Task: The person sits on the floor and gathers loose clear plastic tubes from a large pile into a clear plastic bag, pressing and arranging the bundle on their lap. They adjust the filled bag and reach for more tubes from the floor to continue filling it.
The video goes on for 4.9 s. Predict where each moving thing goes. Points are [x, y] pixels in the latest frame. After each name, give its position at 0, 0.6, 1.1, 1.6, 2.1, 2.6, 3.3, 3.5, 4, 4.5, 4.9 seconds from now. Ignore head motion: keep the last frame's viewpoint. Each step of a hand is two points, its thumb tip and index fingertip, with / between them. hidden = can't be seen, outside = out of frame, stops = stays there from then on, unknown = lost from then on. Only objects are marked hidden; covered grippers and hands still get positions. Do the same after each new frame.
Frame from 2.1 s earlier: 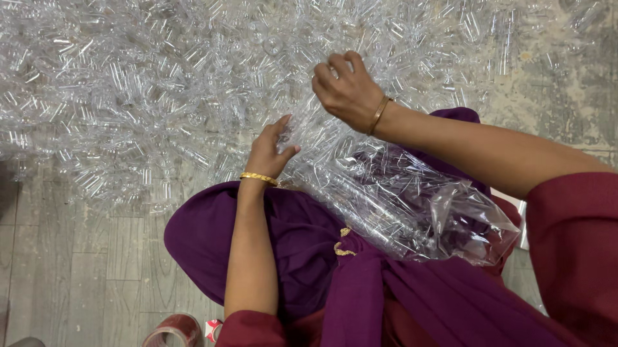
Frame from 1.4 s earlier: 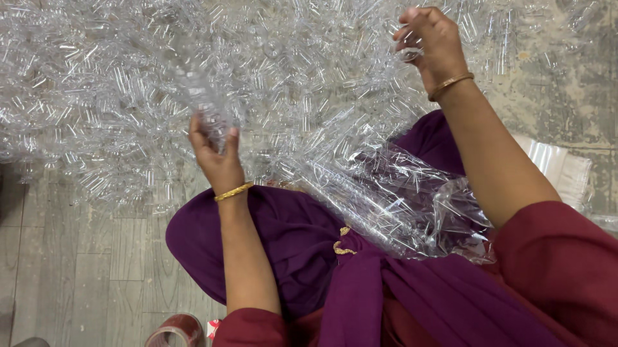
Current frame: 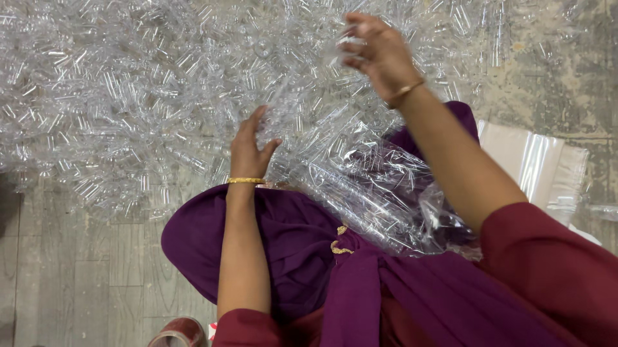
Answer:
row of clear plastic tubes: [282, 101] [294, 102] [284, 89] [309, 90] [293, 67] [306, 69] [316, 76] [293, 59] [275, 53] [419, 83] [556, 132]
left hand: [280, 144]/[263, 107] [284, 143]/[269, 107] [271, 139]/[258, 106] [290, 144]/[280, 109] [300, 136]/[282, 105] [303, 137]/[287, 106] [305, 140]/[290, 105] [297, 127]/[278, 95] [314, 102]/[285, 69] [441, 134]/[431, 93] [500, 202]/[492, 166]
right hand: [361, 28]/[348, 24] [328, 75]/[328, 44] [369, 93]/[354, 84] [350, 59]/[345, 51] [309, 153]/[300, 118] [313, 142]/[305, 109] [369, 67]/[355, 46] [392, 90]/[386, 79] [387, 121]/[395, 100] [438, 156]/[442, 118] [535, 205]/[563, 174]

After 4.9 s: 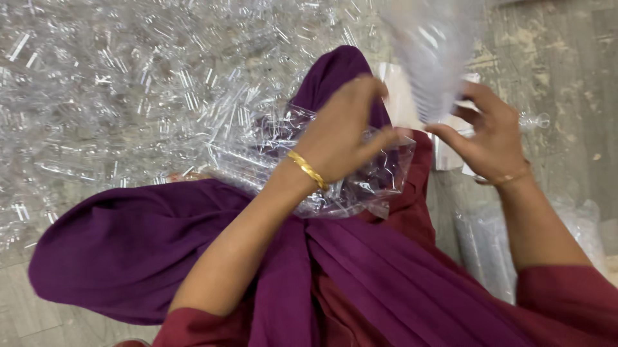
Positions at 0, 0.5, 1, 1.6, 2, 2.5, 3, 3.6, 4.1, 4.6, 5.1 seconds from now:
clear plastic bag of tubes: [290, 159] [320, 156] [324, 154] [309, 153] [370, 151] [313, 149] [271, 137] stops
row of clear plastic tubes: hidden hidden hidden hidden hidden hidden [160, 108] [215, 80] [199, 82] [204, 83] [189, 77]
left hand: [392, 133]/[378, 98] [430, 190]/[447, 155] [517, 164]/[519, 155] [219, 111]/[223, 95] [268, 145]/[288, 102] [212, 46]/[194, 18] [141, 88]/[128, 84] [232, 99]/[200, 62] [218, 81]/[192, 56] [224, 86]/[189, 55] [214, 80]/[178, 54]
right hand: [431, 130]/[448, 94] [452, 199]/[463, 177] [379, 171]/[373, 147] [362, 172]/[354, 132] [452, 176]/[438, 166] [371, 155]/[356, 154] [286, 45]/[279, 39] [241, 62]/[234, 54] [268, 67]/[265, 30] [247, 82]/[240, 78] [264, 72]/[263, 71]

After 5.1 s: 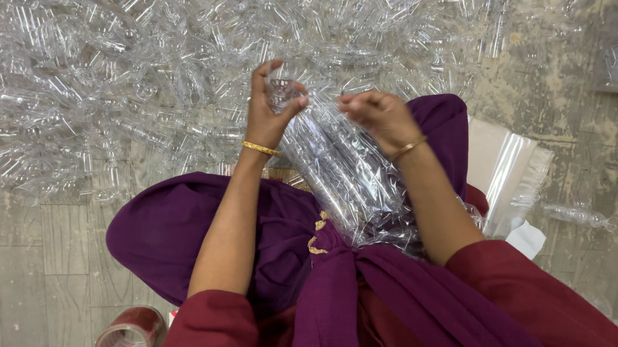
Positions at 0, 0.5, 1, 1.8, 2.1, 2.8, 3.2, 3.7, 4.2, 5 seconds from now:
row of clear plastic tubes: [285, 89] [305, 97] [312, 98] [299, 89] [305, 85] [293, 82] [276, 72] [282, 60] [280, 64] [303, 47]
left hand: [308, 99]/[281, 62] [323, 116]/[301, 75] [319, 115]/[308, 86] [305, 114]/[289, 82] [303, 118]/[288, 83] [288, 118]/[271, 82] [271, 114]/[250, 78] [270, 115]/[252, 74] [257, 117]/[247, 75] [277, 120]/[262, 76]
right hand: [355, 104]/[353, 101] [342, 99]/[349, 82] [352, 69]/[349, 61] [325, 44]/[322, 30] [330, 32]/[323, 32] [332, 58]/[316, 30] [318, 61]/[324, 28] outside [359, 58]/[361, 23] [337, 5]/outside

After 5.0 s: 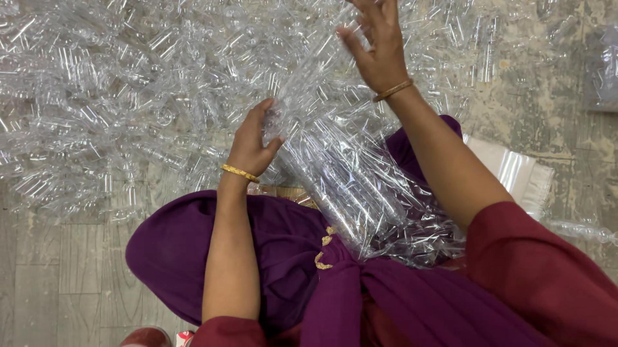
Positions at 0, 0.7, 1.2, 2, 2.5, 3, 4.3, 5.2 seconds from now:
row of clear plastic tubes: [309, 72] [305, 56] [316, 57] [346, 78] [584, 178] [475, 274] hidden hidden
left hand: [285, 139]/[271, 99] [300, 129]/[281, 93] [304, 134]/[287, 96] [321, 150]/[317, 106] [495, 230]/[505, 178] [466, 245]/[472, 233] [260, 123]/[250, 84] [254, 105]/[246, 69]
right hand: [340, 35]/[345, 2] [302, 150]/[301, 112] [313, 131]/[317, 94] [397, 72]/[409, 32] [490, 226]/[509, 188] [500, 310]/[514, 289] [474, 152]/[473, 148] [378, 71]/[387, 46]

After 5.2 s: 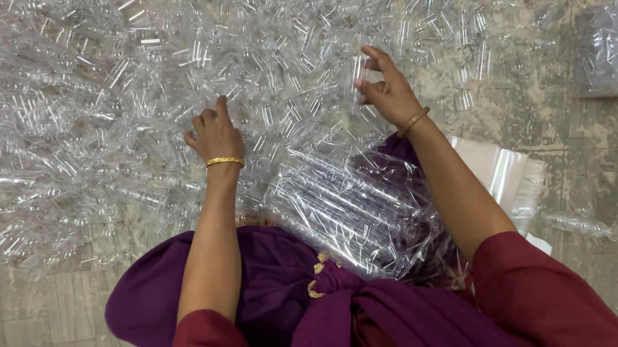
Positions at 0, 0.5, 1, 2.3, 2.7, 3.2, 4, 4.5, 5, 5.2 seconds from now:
row of clear plastic tubes: hidden [293, 111] [272, 116] [257, 110] [248, 95] [260, 102] [233, 106] [241, 94] [181, 60] [206, 73]
left hand: [233, 129]/[219, 93] [303, 142]/[278, 102] [282, 134]/[256, 100] [258, 142]/[235, 112] [246, 142]/[224, 105] [236, 151]/[226, 112] [206, 159]/[195, 122] [218, 151]/[199, 114] [240, 123]/[205, 83] [259, 135]/[226, 93]
right hand: [358, 86]/[366, 55] [306, 96]/[314, 77] [331, 102]/[331, 88] [312, 38]/[310, 37] [294, 59]/[286, 47] [296, 72]/[294, 73] [293, 101]/[288, 91] [299, 64]/[290, 53] [270, 143]/[265, 108] [272, 161]/[267, 120]

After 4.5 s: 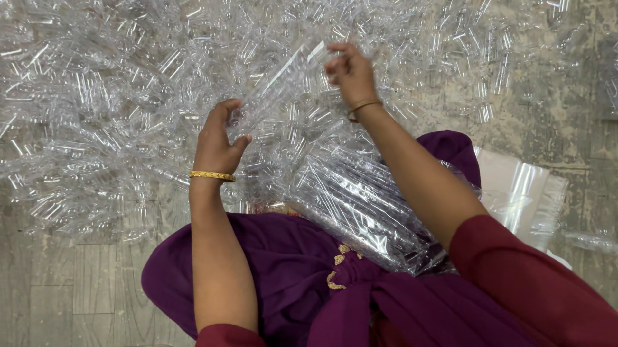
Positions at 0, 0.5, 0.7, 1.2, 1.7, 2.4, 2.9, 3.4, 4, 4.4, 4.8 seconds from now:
clear plastic bag of tubes: [367, 210] [367, 210] [367, 210] [367, 210] [360, 195] [387, 197] [402, 193] [489, 176] [436, 214] [393, 217] outside
row of clear plastic tubes: [278, 87] [234, 46] [253, 60] [451, 135] [528, 262] hidden hidden hidden hidden hidden hidden
left hand: [250, 138]/[238, 102] [279, 109]/[251, 71] [296, 121]/[269, 81] [447, 193]/[439, 135] [492, 220]/[497, 207] [582, 293]/[600, 260] [564, 282]/[559, 273] outside [401, 233]/[400, 237] [381, 257]/[370, 220] outside
right hand: [332, 65]/[325, 55] [300, 135]/[299, 101] [302, 151]/[301, 111] [444, 199]/[457, 164] [564, 299]/[592, 290] [490, 216]/[504, 210] [586, 200]/[590, 199] unknown

